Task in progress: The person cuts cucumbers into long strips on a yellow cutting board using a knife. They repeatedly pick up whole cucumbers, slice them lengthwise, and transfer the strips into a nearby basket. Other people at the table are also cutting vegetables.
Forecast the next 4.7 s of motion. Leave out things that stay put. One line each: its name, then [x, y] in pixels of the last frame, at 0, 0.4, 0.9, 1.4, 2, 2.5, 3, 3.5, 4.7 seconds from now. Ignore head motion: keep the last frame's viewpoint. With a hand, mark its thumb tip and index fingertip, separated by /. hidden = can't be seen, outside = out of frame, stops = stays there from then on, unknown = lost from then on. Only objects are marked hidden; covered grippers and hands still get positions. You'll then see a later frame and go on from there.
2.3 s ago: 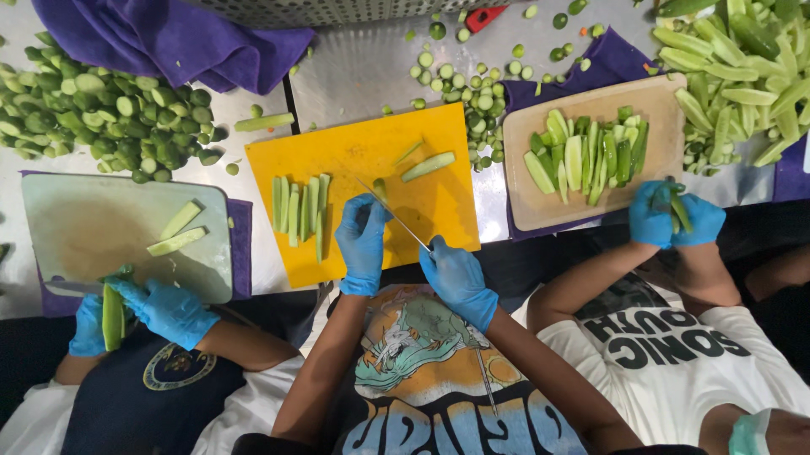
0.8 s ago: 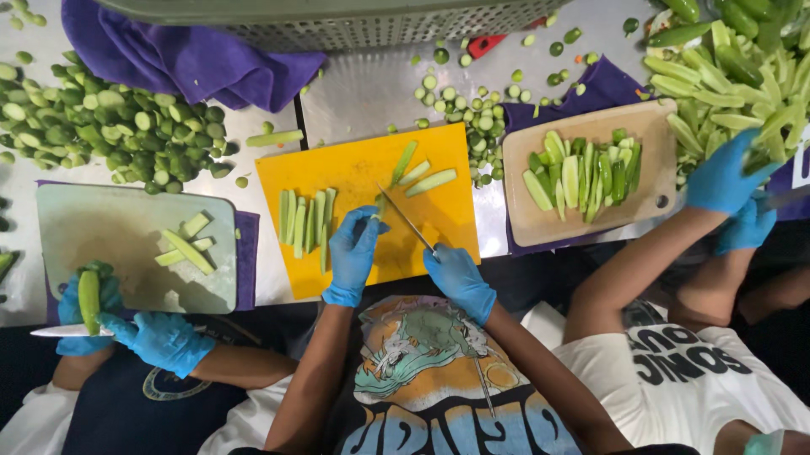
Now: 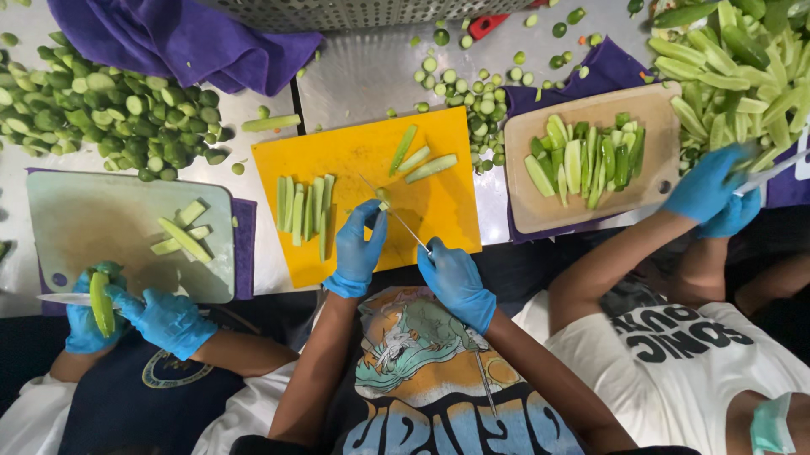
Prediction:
red-handled kitchen knife: [408, 227] [407, 233] [406, 225] [407, 214] [469, 185] [474, 166] [455, 125] [398, 64] hidden
bunch of cucumber strips: [419, 159] [419, 159] [419, 159] [419, 159] [418, 154] [402, 134] [310, 177] [330, 185] [330, 185]
left hand: [384, 216]/[375, 203] [384, 219]/[374, 206] [387, 220]/[377, 207] [347, 209]/[341, 202] [419, 170]/[401, 137] [397, 124]/[392, 124] [281, 158]/[284, 154] outside [404, 233]/[410, 208]
right hand: [420, 250]/[431, 255] [421, 252]/[434, 256] [422, 247]/[434, 253] [415, 235]/[425, 244] [469, 214]/[469, 221] [473, 192]/[475, 204] [434, 146]/[441, 160] [365, 96]/[378, 108] [478, 170]/[480, 174]

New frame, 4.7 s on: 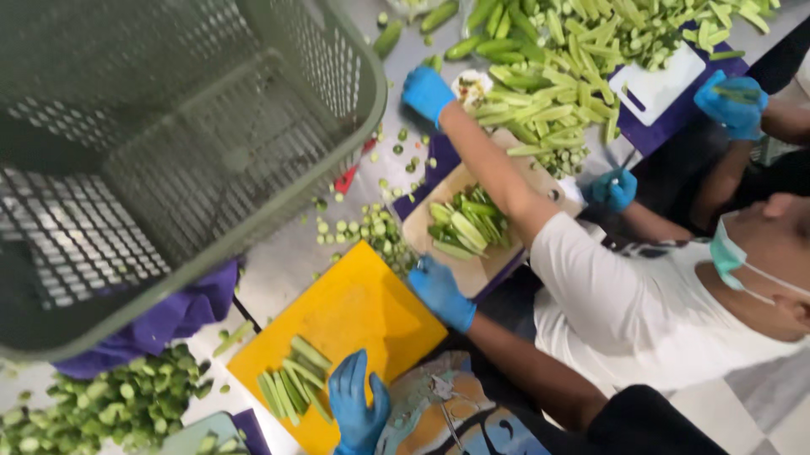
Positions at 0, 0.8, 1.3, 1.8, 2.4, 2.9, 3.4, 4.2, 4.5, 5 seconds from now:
red-handled kitchen knife: hidden hidden [425, 297] [394, 295] [385, 307] [395, 290] [395, 306] [401, 275] [393, 306] [396, 325]
small green cucumber: [386, 39] [396, 21] [438, 206] [358, 312] [350, 313] [351, 313] [347, 318] [350, 322] stops
left hand: [375, 366]/[364, 346] [400, 25]/[382, 7] [432, 212]/[433, 196] [362, 318]/[347, 308] [357, 315]/[340, 305] [358, 317]/[339, 302] [352, 322]/[334, 309] [355, 328]/[339, 315] [364, 325]/[350, 311] [358, 324]/[345, 316]
right hand: [416, 269]/[420, 269] [505, 101]/[506, 103] [468, 95]/[472, 96] [413, 312]/[426, 314] [400, 318]/[413, 316] [399, 302]/[413, 302] [408, 319]/[421, 316] [412, 291]/[426, 291] [410, 323]/[422, 319] [412, 336]/[423, 331]

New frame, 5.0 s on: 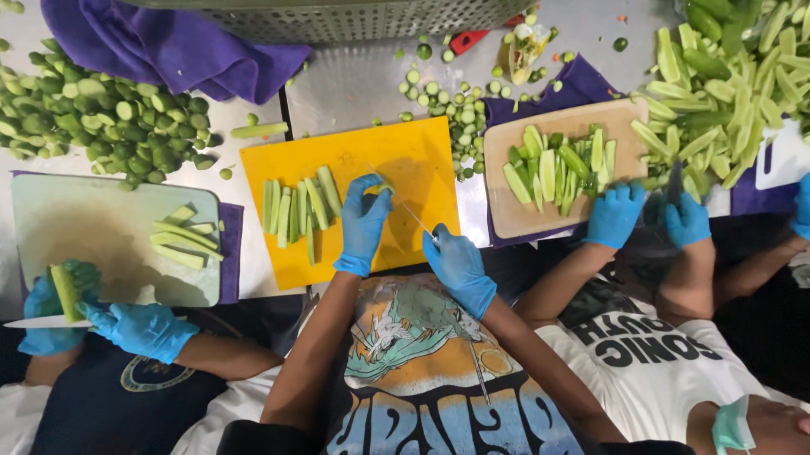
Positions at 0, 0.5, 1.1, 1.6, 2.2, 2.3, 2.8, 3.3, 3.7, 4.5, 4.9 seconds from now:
red-handled kitchen knife: [416, 219] [410, 219] [426, 219] [415, 230] [408, 210] [412, 215] [399, 207] [400, 208] [394, 211] stops
small green cucumber: [383, 191] [383, 194] [381, 189] [383, 187] [377, 183] [377, 188] [370, 185] [365, 189] [365, 192] [366, 185] [367, 185]
left hand: [389, 194]/[380, 179] [388, 198]/[376, 186] [381, 203]/[373, 193] [384, 200]/[375, 194] [371, 194]/[375, 184] [370, 194]/[375, 185] [376, 206]/[383, 193] [371, 201]/[362, 185] stops
right hand: [426, 237]/[437, 239] [425, 239]/[435, 241] [434, 243]/[443, 249] [424, 248]/[434, 250] [417, 231]/[424, 241] [420, 237]/[429, 249] [417, 232]/[424, 239] [411, 232]/[419, 240] stops

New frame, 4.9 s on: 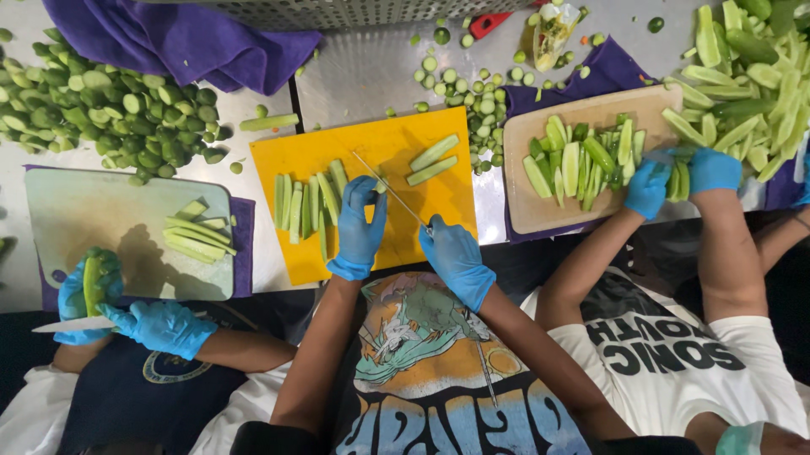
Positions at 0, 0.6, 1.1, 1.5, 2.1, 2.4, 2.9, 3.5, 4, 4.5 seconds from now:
red-handled kitchen knife: [404, 205] [416, 205] [404, 203] [430, 193] [408, 204] [402, 211] [399, 211] [399, 207] [408, 212] [448, 194]
small green cucumber: [380, 181] [367, 180] [370, 165] [348, 121] [360, 187] [368, 188] [371, 187] [372, 185] [348, 192] hidden
left hand: [383, 198]/[373, 183] [367, 199]/[365, 181] [372, 193]/[361, 178] [364, 110]/[340, 108] [367, 192]/[358, 177] [371, 200]/[362, 188] [373, 197]/[363, 188] [373, 200]/[363, 189] [342, 201]/[331, 193] [360, 162]/[359, 149]
right hand: [423, 228]/[433, 229] [429, 230]/[436, 236] [415, 225]/[425, 230] [440, 222]/[447, 225] [422, 232]/[431, 235] [416, 235]/[426, 236] [419, 235]/[430, 235] [419, 229]/[428, 232] [420, 236]/[429, 241] [455, 211]/[465, 209]

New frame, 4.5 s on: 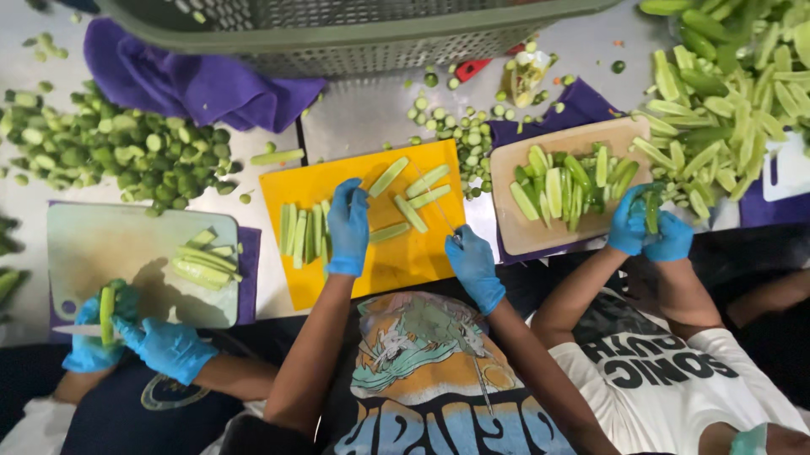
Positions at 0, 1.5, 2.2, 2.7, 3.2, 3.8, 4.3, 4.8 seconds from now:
red-handled kitchen knife: [443, 220] [671, 69] [523, 145] [440, 188] [434, 195] [434, 195] [434, 195] [438, 188]
bunch of cucumber strips: [413, 196] [433, 184] [381, 186] [328, 214] [320, 228] stops
small green cucumber: hidden hidden hidden hidden hidden [608, 35] [373, 215] [403, 201]
left hand: [361, 191]/[360, 180] [434, 201]/[448, 169] [381, 205]/[385, 175] [347, 230]/[331, 210] [406, 226]/[408, 200] [410, 191]/[410, 162] [383, 225]/[374, 203] [406, 208]/[404, 186]
right hand: [450, 236]/[459, 234] [635, 57]/[637, 59] [448, 202]/[450, 201] [448, 211]/[455, 206] [607, 67]/[611, 60] [591, 50]/[607, 38] [437, 227]/[446, 211] [442, 217]/[451, 216]

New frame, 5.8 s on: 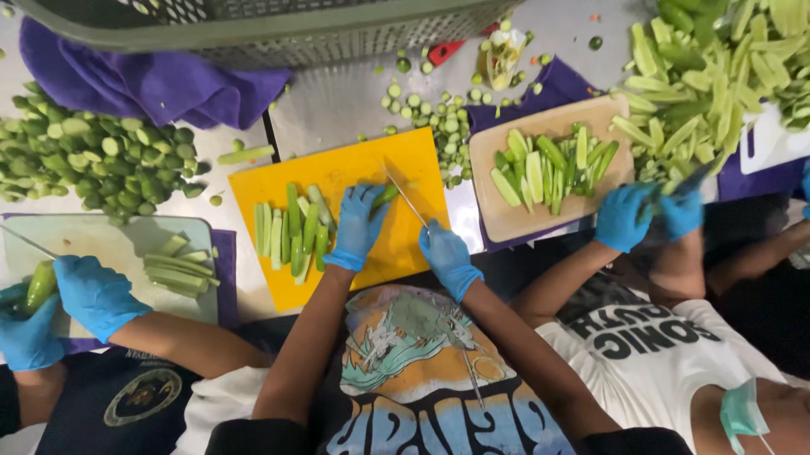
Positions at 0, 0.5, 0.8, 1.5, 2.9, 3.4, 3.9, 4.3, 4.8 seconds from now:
red-handled kitchen knife: [411, 206] [429, 197] [416, 206] [424, 201] [401, 235] [396, 234] [404, 230] [401, 232] [399, 243]
small green cucumber: [386, 195] [383, 202] [385, 200] [375, 208] stops
left hand: [390, 200]/[384, 180] [386, 210]/[378, 185] [391, 203]/[382, 184] [382, 215]/[374, 192] [377, 216]/[370, 206] [378, 221]/[370, 212] stops
right hand: [421, 222]/[430, 223] [436, 217]/[444, 220] [425, 228]/[433, 229] [432, 224]/[440, 223] [417, 255]/[424, 251] [416, 260]/[425, 255] [417, 249]/[423, 244] [416, 259]/[424, 264] [416, 263]/[423, 257]

